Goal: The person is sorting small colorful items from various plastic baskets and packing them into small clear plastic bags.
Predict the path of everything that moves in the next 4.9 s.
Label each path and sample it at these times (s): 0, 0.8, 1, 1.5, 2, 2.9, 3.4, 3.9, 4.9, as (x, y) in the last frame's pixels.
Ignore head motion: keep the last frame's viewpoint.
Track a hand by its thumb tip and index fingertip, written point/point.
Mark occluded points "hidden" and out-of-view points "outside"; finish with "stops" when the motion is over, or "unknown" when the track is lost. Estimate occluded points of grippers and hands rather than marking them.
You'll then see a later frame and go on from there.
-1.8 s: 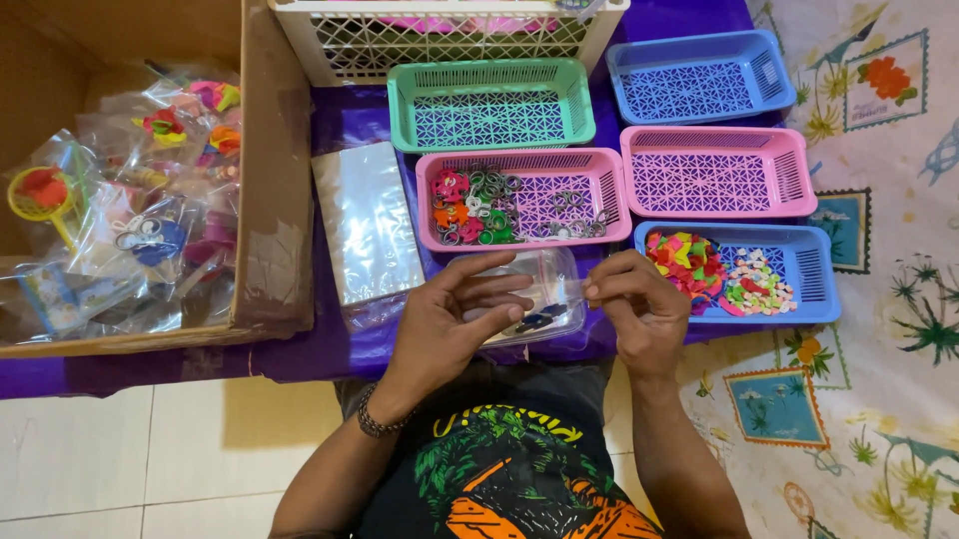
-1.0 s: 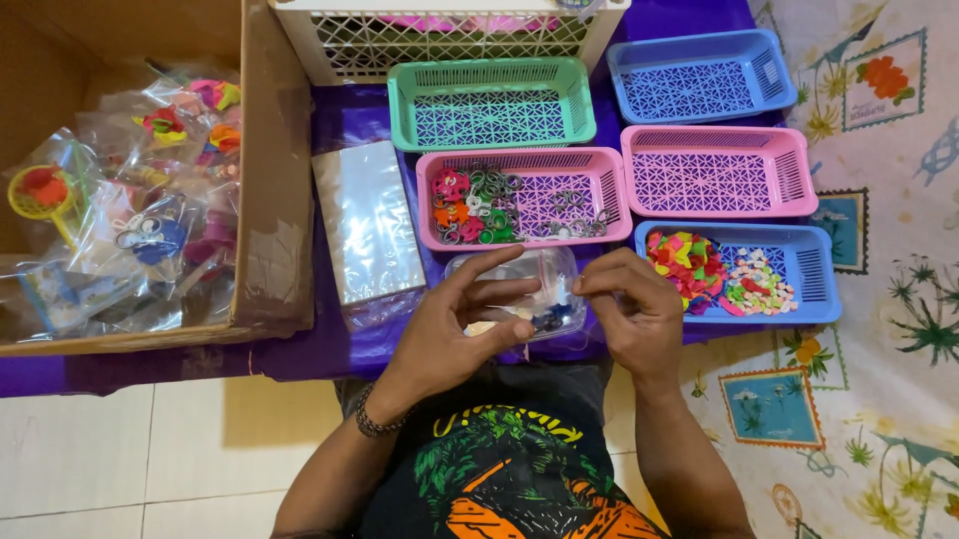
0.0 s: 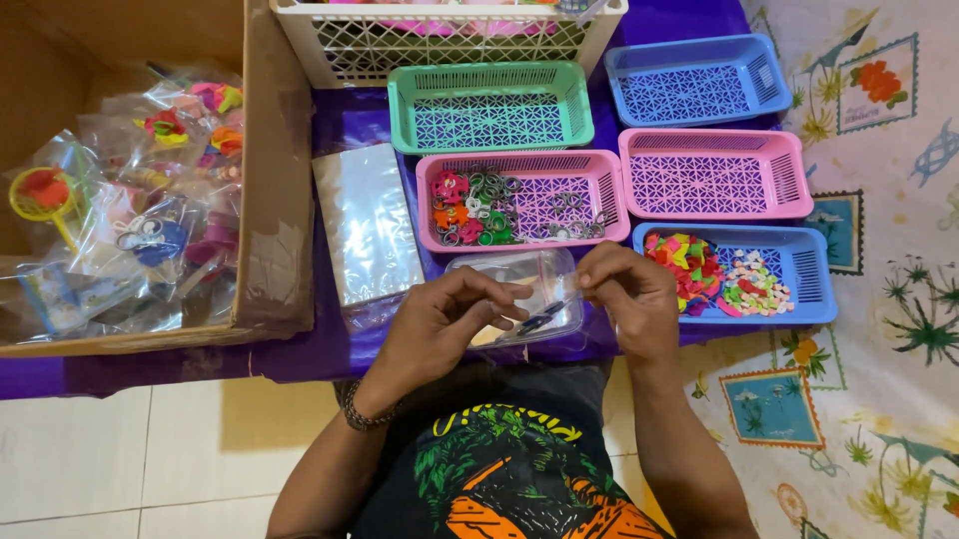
clear bag with blue keychains: (533, 307) (524, 299) (527, 300) (529, 300) (532, 293) (521, 291) (519, 290) (516, 317) (277, 316)
left hand: (500, 304)/(512, 300) (515, 324)/(507, 261) (529, 310)/(522, 266) (539, 309)/(539, 277) (532, 299)/(534, 268) (511, 291)/(514, 245) (506, 290)/(516, 245) (490, 289)/(502, 250) (188, 287)/(219, 270)
right hand: (585, 272)/(583, 285) (579, 276)/(572, 291) (576, 279)/(570, 294) (578, 279)/(566, 289) (615, 278)/(609, 206) (555, 280)/(591, 206) (575, 272)/(593, 214) (541, 279)/(537, 293) (317, 295)/(305, 267)

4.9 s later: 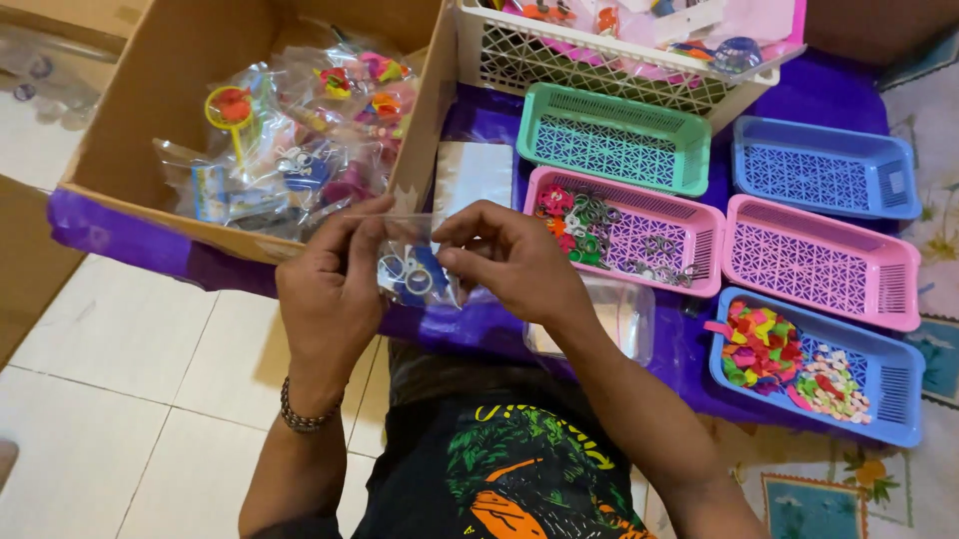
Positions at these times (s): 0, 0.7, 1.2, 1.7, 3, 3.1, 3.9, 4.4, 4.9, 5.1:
clear bag with blue keychains: (411, 266) (319, 231) (317, 115) hidden (335, 184) stops
left hand: (365, 216)/(389, 210) (321, 236)/(295, 203) (332, 242)/(320, 221) (334, 243)/(320, 229) (587, 352)/(590, 343) (585, 352)/(585, 344) (585, 362)/(585, 357) (585, 363)/(584, 361) (584, 359)/(587, 356) (586, 359)/(616, 334)
right hand: (447, 259)/(443, 232) (342, 260)/(341, 200) (341, 142)/(341, 77) (311, 213)/(299, 209) (655, 364)/(647, 346) (671, 360)/(655, 341) (622, 333)/(628, 328) (615, 333)/(622, 332) (635, 340)/(647, 333) (642, 343)/(670, 328)

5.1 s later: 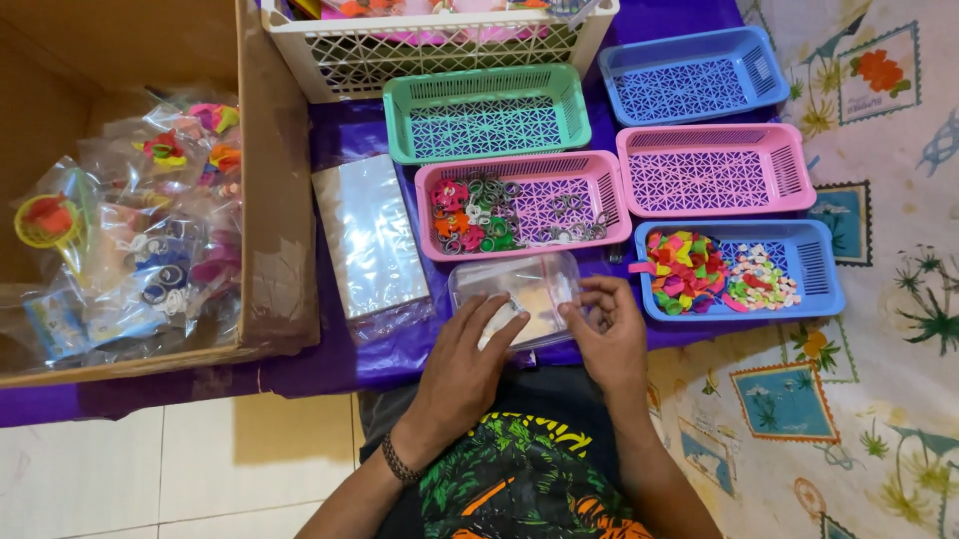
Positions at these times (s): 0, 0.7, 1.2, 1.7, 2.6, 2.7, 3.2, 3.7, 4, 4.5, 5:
small clear plastic bag: (524, 302) (569, 332) (530, 359) (528, 357) (520, 360) (517, 357) (514, 370) (506, 338) (512, 301) (515, 292) (516, 289)
left hand: (510, 347)/(527, 314) (547, 379)/(538, 310) (513, 336)/(514, 336) (505, 331)/(506, 329) (505, 341)/(530, 310) (498, 343)/(524, 306) (487, 342)/(519, 325) (477, 324)/(508, 314) (484, 291)/(513, 283) (495, 278)/(522, 274) (500, 280)/(526, 272)
right hand: (564, 307)/(586, 283) (631, 305)/(650, 287) (559, 326)/(560, 328) (567, 324)/(571, 314) (530, 354)/(521, 341) (533, 362)/(521, 328) (529, 392)/(511, 348) (605, 235)/(608, 221) (598, 232)/(590, 214) (583, 210)/(577, 204) (556, 234)/(556, 227)

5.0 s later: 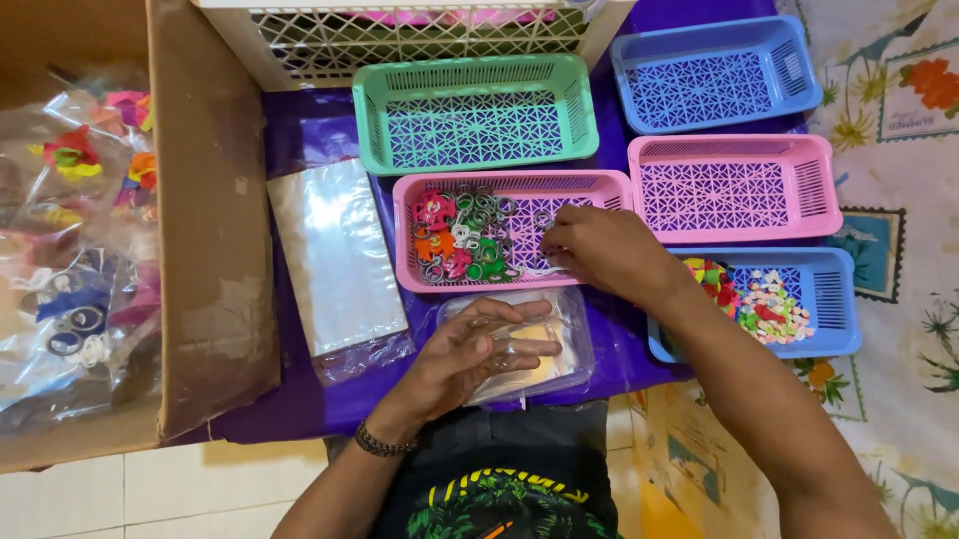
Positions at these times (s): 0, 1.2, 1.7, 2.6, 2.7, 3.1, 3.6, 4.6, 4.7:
gray ring keychain: hidden (557, 257) (556, 239) (549, 224) (545, 223) (539, 208) (561, 329) (504, 352) (504, 350)
left hand: (489, 338)/(518, 320) (505, 341)/(530, 318) (507, 342)/(530, 319) (500, 337)/(525, 315) (502, 339)/(528, 317) (492, 332)/(522, 305) (481, 327)/(507, 306) (470, 330)/(499, 295) (474, 329)/(504, 293)
right hand: (552, 259)/(552, 250) (565, 265)/(551, 248) (563, 250)/(561, 237) (565, 223)/(559, 209) (561, 223)/(554, 206) (536, 213)/(535, 200) (590, 326)/(604, 303) (564, 263)/(552, 252) (556, 266)/(541, 252)

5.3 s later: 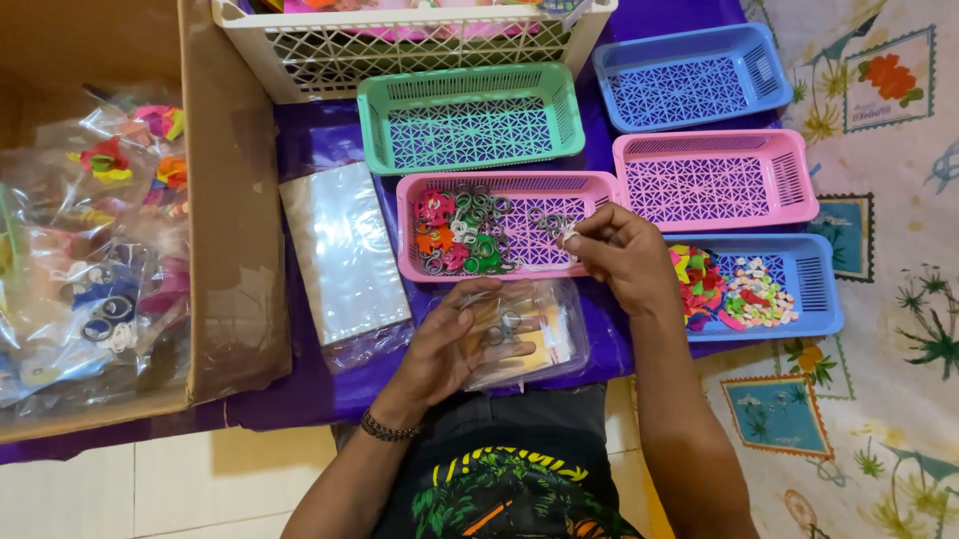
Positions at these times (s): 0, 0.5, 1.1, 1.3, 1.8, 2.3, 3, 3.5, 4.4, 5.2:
small clear plastic bag: (506, 326) (512, 326) (515, 332) (511, 331) (511, 334) (504, 337) (493, 340) (498, 339) stops
gray ring keychain: (501, 328) (501, 329) (494, 338) (490, 344) (485, 352) (472, 371) (464, 370) (466, 371) (471, 370) hidden
white bunny keychain: (566, 237) (565, 304) (522, 314) (511, 319) (496, 322) (479, 347) (469, 344) (471, 345) stops
pink character keychain: (435, 207) (435, 207) (435, 207) (435, 207) (435, 207) (435, 207) (425, 207) (463, 207) (548, 321) (560, 298)
left hand: (474, 307)/(506, 278) (467, 307)/(497, 278) (468, 313)/(499, 282) (470, 308)/(502, 267) (460, 318)/(490, 265) (453, 329)/(494, 281) (439, 332)/(482, 286) (439, 332)/(486, 286) (446, 332)/(489, 286) (448, 336)/(493, 280)
right hand: (574, 246)/(582, 230) (578, 312)/(571, 297) (587, 313)/(550, 304) (575, 328)/(525, 323) (582, 324)/(512, 317) (551, 252)/(519, 245) (433, 220)/(433, 201) (483, 210)/(463, 190) (571, 329)/(572, 296) (585, 306)/(587, 291)

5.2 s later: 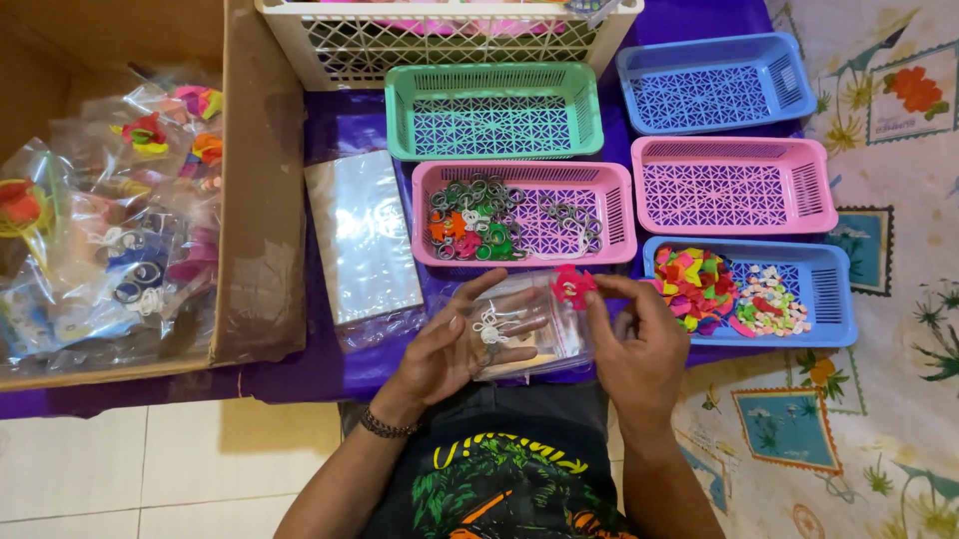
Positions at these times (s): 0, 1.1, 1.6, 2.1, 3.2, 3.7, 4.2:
small clear plastic bag: (515, 323) (504, 320) (521, 332) (523, 327) (533, 342) stops
pink character keychain: (572, 287) (486, 322) (509, 343) (511, 342) (524, 370) (525, 369) (524, 378)
left hand: (460, 317)/(507, 268) (443, 313)/(486, 255) (466, 352)/(473, 259) (515, 334)/(498, 304) (544, 333)/(546, 314) (540, 340)/(544, 311) (538, 342)/(542, 308)
right hand: (596, 298)/(599, 284) (535, 323)/(547, 292) (569, 343)/(593, 302) (580, 327)/(568, 294) (554, 314)/(554, 310) (547, 309)/(553, 309) (563, 307)/(567, 288)

